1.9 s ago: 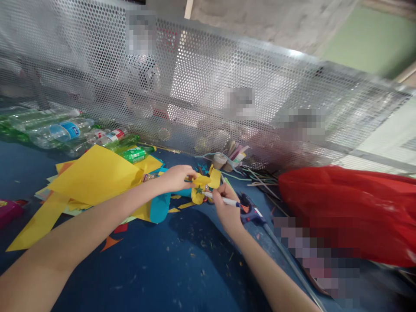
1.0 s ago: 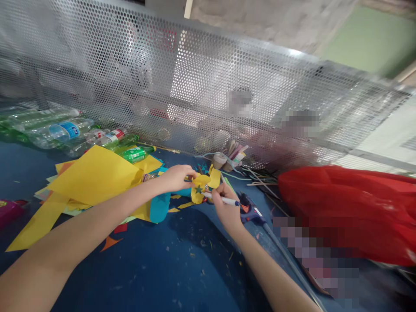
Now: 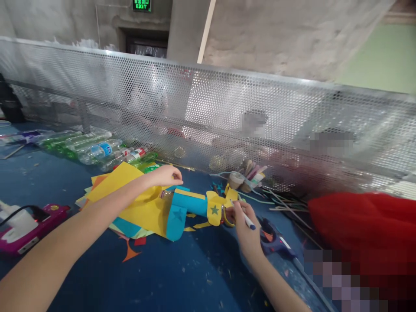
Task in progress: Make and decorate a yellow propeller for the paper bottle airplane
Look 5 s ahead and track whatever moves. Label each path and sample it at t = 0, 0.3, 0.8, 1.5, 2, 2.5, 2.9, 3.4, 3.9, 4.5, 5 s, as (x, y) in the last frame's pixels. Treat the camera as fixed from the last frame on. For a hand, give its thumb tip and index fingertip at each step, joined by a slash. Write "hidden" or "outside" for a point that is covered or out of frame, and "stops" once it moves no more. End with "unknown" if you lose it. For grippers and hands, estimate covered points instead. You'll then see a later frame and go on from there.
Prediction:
blue and yellow paper bottle airplane: (192, 203) (191, 202) (190, 202) (188, 198) (190, 204) (203, 215) (200, 218) stops
white marker with blue end: (244, 217) (239, 216) (241, 216) (227, 216) (229, 216) (249, 214) (218, 219) (215, 220) (212, 220) (214, 224) (217, 219)
left hand: (182, 182)/(181, 183) (171, 194)/(174, 188) (169, 197)/(173, 192) (167, 199)/(173, 190) (170, 202)/(175, 193) (182, 218)/(184, 202) (184, 223)/(185, 206) (183, 222)/(187, 211) stops
right hand: (234, 201)/(233, 204) (230, 204)/(228, 206) (234, 204)/(230, 204) (218, 217)/(220, 214) (222, 214)/(222, 211) (232, 205)/(234, 207) (207, 210)/(213, 218) (204, 210)/(212, 219) (201, 212)/(208, 220) (204, 216)/(211, 225) (208, 210)/(215, 220)

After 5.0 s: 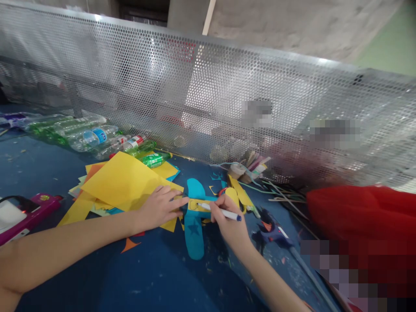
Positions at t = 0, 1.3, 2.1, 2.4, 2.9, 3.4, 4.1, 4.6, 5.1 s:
white marker with blue end: (220, 211) (227, 208) (225, 212) (228, 210) (227, 207) (251, 204) (233, 207) (231, 209) (237, 207)
right hand: (210, 202)/(217, 211) (217, 200)/(222, 208) (215, 203)/(222, 211) (220, 202)/(226, 212) (218, 198)/(224, 208) (239, 190)/(244, 203) (222, 195)/(229, 207) (222, 199)/(229, 208) (227, 197)/(234, 207)

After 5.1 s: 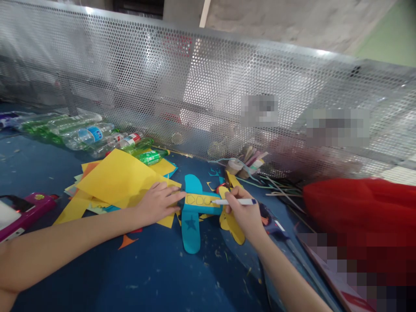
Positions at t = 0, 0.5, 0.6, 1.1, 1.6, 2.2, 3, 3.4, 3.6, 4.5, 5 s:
white marker with blue end: (234, 202) (229, 201) (235, 201) (240, 200) (236, 201) (241, 201) (249, 200) (216, 208) (216, 207) (213, 208) (213, 208)
right hand: (224, 192)/(231, 202) (220, 190)/(227, 202) (225, 190)/(231, 203) (233, 192)/(238, 202) (228, 191)/(233, 204) (234, 194)/(239, 204) (243, 183)/(243, 197) (211, 201)/(212, 204) (212, 200)/(215, 207) (208, 201)/(213, 210) (208, 201)/(213, 210)

